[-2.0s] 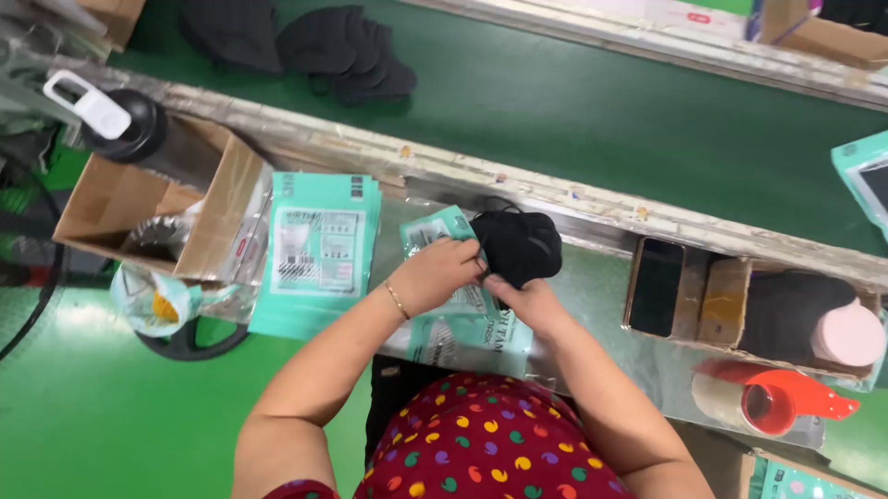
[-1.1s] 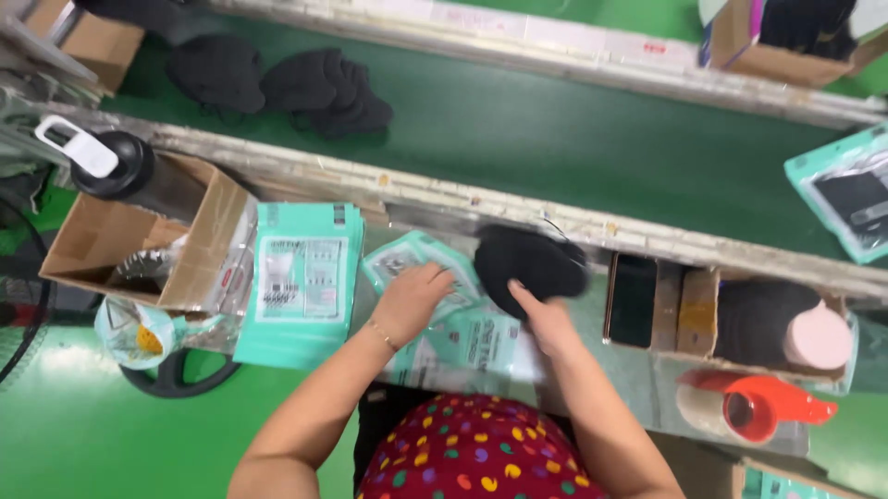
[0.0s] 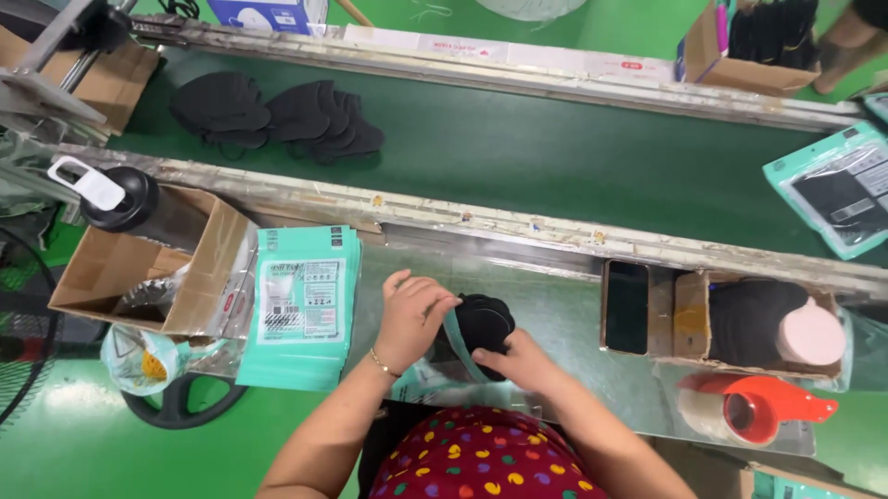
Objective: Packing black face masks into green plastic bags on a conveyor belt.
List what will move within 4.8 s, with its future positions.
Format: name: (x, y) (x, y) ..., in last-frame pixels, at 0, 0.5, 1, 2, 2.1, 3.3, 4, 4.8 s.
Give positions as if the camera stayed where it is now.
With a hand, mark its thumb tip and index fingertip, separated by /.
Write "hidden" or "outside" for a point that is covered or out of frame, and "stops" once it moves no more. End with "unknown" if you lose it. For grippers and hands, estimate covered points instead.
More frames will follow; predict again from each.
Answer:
stack of black face masks: (479, 330) (490, 334) (468, 366) (474, 364) (472, 364) hidden hidden hidden
green plastic mask bag: (441, 353) (450, 349) (458, 369) (470, 364) (468, 364) hidden hidden hidden
stack of black face masks: (323, 119) (323, 119) (323, 119) (323, 119) (323, 119) (429, 137) (486, 313) (480, 311)
left hand: (454, 302)/(452, 302) (456, 306)/(453, 306) (479, 331)/(481, 333) (479, 338)/(476, 330) (474, 342)/(472, 332) (427, 158)/(444, 147) (472, 372)/(456, 290) (316, 261)/(307, 259)
right hand: (477, 357)/(474, 342) (482, 356)/(481, 324) (484, 373)/(475, 369) (486, 338)/(485, 329) (489, 343)/(490, 332) (507, 331)/(516, 302) (483, 348)/(492, 308) (496, 343)/(487, 325)

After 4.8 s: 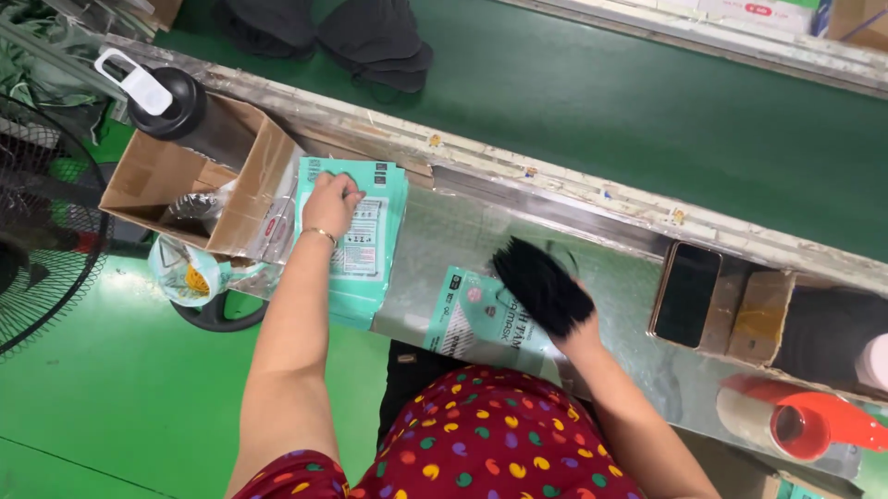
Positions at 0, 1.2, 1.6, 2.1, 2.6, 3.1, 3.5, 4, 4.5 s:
stack of black face masks: (542, 286) (540, 296) (561, 277) (512, 300) (518, 311) (542, 345) (531, 341) (520, 335) (662, 237)
green plastic mask bag: (350, 238) (444, 261) (486, 273) (559, 370) (578, 352) (680, 410) (668, 401) (634, 382) (698, 246)
left hand: (361, 197)/(352, 193) (458, 274)/(478, 265) (498, 302)/(514, 298) (497, 264)/(494, 263) (490, 248)/(488, 246) (503, 314)/(510, 303) (499, 313)/(504, 295) (498, 299)/(491, 287) (481, 286)/(484, 242)
right hand: (538, 312)/(533, 292) (512, 307)/(514, 268) (520, 305)/(520, 285) (508, 320)/(503, 305) (511, 335)/(514, 305) (506, 320)/(511, 308) (517, 325)/(517, 314) (530, 320)/(549, 315) (725, 287)/(724, 273)

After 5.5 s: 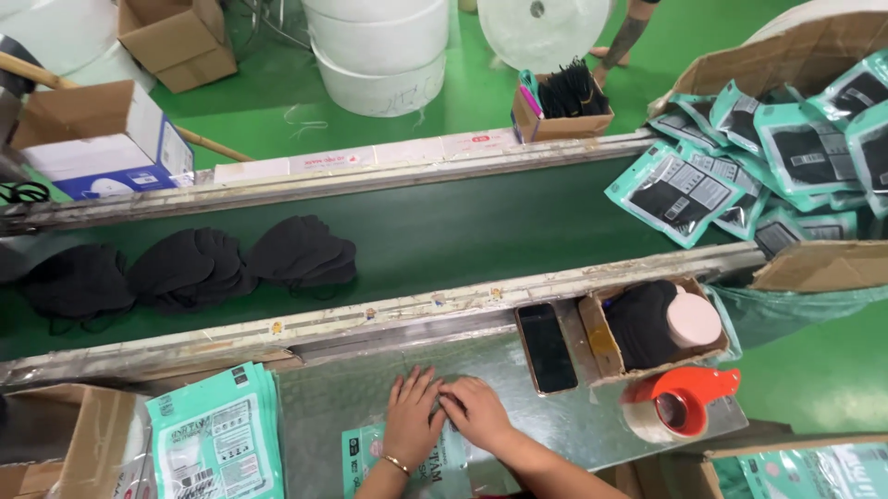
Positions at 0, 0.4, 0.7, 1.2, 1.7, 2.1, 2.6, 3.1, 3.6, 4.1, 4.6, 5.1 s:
stack of black face masks: (300, 254) (300, 254) (300, 254) (300, 254) (300, 254) (303, 254) (445, 409) (431, 413) (425, 431) (432, 434) (436, 417) (436, 399)
green plastic mask bag: hidden hidden hidden hidden hidden hidden hidden hidden hidden hidden (212, 473) (217, 438)
left hand: (443, 409)/(439, 380) (442, 409)/(438, 381) (443, 410)/(440, 383) (443, 411)/(439, 382) (354, 303)/(339, 273) (320, 278)/(310, 241) (413, 424)/(439, 394) (440, 465)/(399, 391) (408, 451)/(391, 391) (396, 438)/(395, 398) (257, 406)/(251, 397) (241, 391)/(232, 378)
right hand: (443, 403)/(444, 392) (442, 402)/(443, 392) (444, 405)/(443, 395) (446, 403)/(445, 392) (442, 404)/(443, 398) (445, 404)/(447, 401) (449, 405)/(438, 367) (433, 445)/(453, 362) (437, 451)/(427, 415) (429, 439)/(418, 401) (432, 412)/(423, 387) (434, 423)/(430, 397)

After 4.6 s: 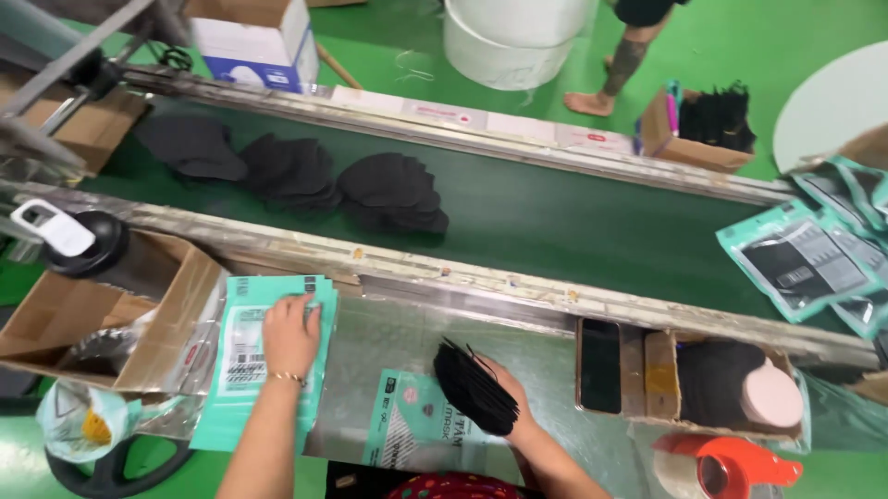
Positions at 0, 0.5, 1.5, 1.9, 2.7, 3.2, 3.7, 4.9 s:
stack of black face masks: (476, 388) (484, 372) (485, 381) (502, 375) (467, 386) (489, 410) (452, 398) (447, 438)
green plastic mask bag: (266, 360) (272, 332) (275, 343) (268, 363) (377, 375) (403, 410) (416, 406) (451, 428)
left hand: (318, 317)/(315, 307) (303, 300)/(298, 285) (303, 302)/(295, 294) (304, 303)/(294, 301) (399, 377)/(406, 368) (437, 408)/(429, 362) (409, 372)/(407, 370) (438, 403)/(432, 394)
right hand: (470, 382)/(469, 356) (472, 393)/(474, 368) (485, 395)/(493, 368) (493, 392)/(470, 368) (456, 408)/(457, 369) (451, 430)/(448, 393) (452, 423)/(448, 403) (460, 415)/(474, 408)

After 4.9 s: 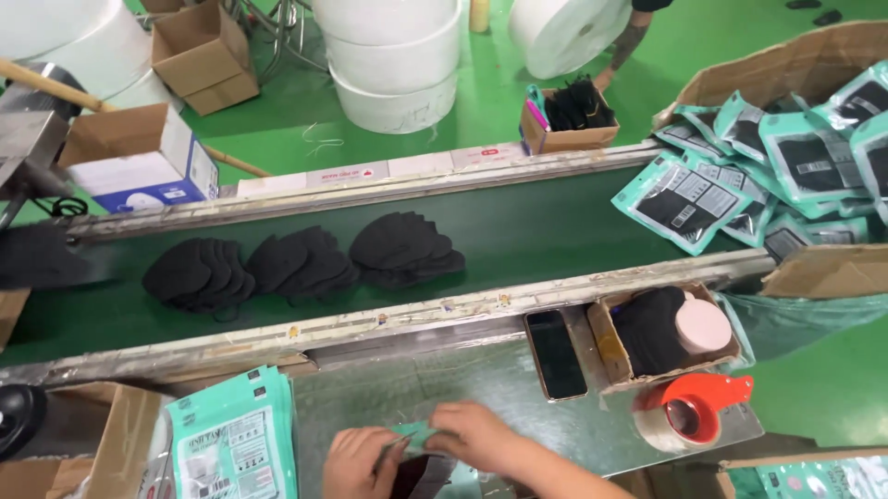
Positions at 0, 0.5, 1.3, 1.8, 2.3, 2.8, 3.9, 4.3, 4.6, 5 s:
stack of black face masks: (416, 475) (421, 451) (795, 128) stops
green plastic mask bag: (413, 464) (430, 449) (777, 125) stops
stack of black face masks: (405, 248) (405, 248) (410, 245) (473, 399) (425, 426) (425, 447) (436, 433) (447, 403) (449, 439) (438, 403)
green plastic mask bag: hidden hidden hidden hidden hidden hidden (239, 455) (237, 436) (241, 450) (324, 398)
left hand: (403, 444)/(395, 438) (393, 430)/(390, 420) (436, 272)/(414, 235) (437, 402)/(464, 385) (424, 461)/(390, 391) (397, 446)/(395, 404) (259, 401)/(247, 386) (255, 393)/(234, 374) (253, 399)/(241, 396) (364, 413)/(377, 396)
right hand: (429, 448)/(439, 436) (459, 429)/(475, 422) (461, 430)/(461, 420) (471, 410)/(514, 363) (445, 394)/(440, 384) (438, 474)/(432, 417) (434, 429)/(427, 414) (459, 410)/(455, 389) (451, 435)/(443, 410) (441, 427)/(432, 396)

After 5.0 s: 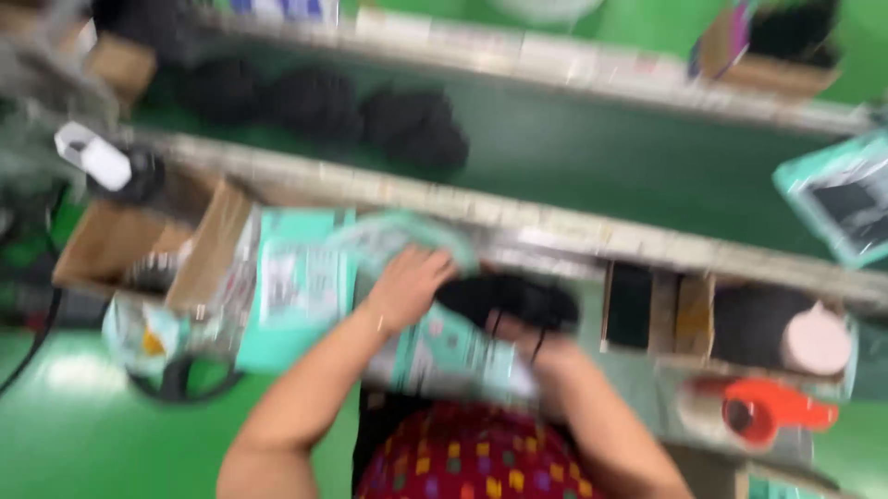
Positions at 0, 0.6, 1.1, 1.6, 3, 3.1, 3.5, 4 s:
stack of black face masks: (509, 302) (552, 300) (542, 325) (531, 317) (474, 339) (480, 356) (471, 359) (808, 223)
green plastic mask bag: (402, 256) (388, 284) (397, 285) (401, 287) (475, 342) (478, 360) (473, 368) (808, 217)
green plastic mask bag: hidden (377, 272) (401, 277) (418, 265) (418, 276) stops
left hand: (434, 284)/(451, 273) (438, 284)/(439, 252) (423, 268)/(421, 247) (427, 277)/(434, 273) (479, 308)/(475, 303) (487, 329)/(483, 317) (476, 338)/(478, 325) (414, 254)/(412, 246)
right hand: (500, 325)/(499, 294) (534, 313)/(540, 295) (545, 334)/(542, 311) (518, 346)/(524, 320) (508, 354)/(504, 336) (508, 349)/(512, 318) (490, 344)/(496, 334) (830, 295)/(807, 281)

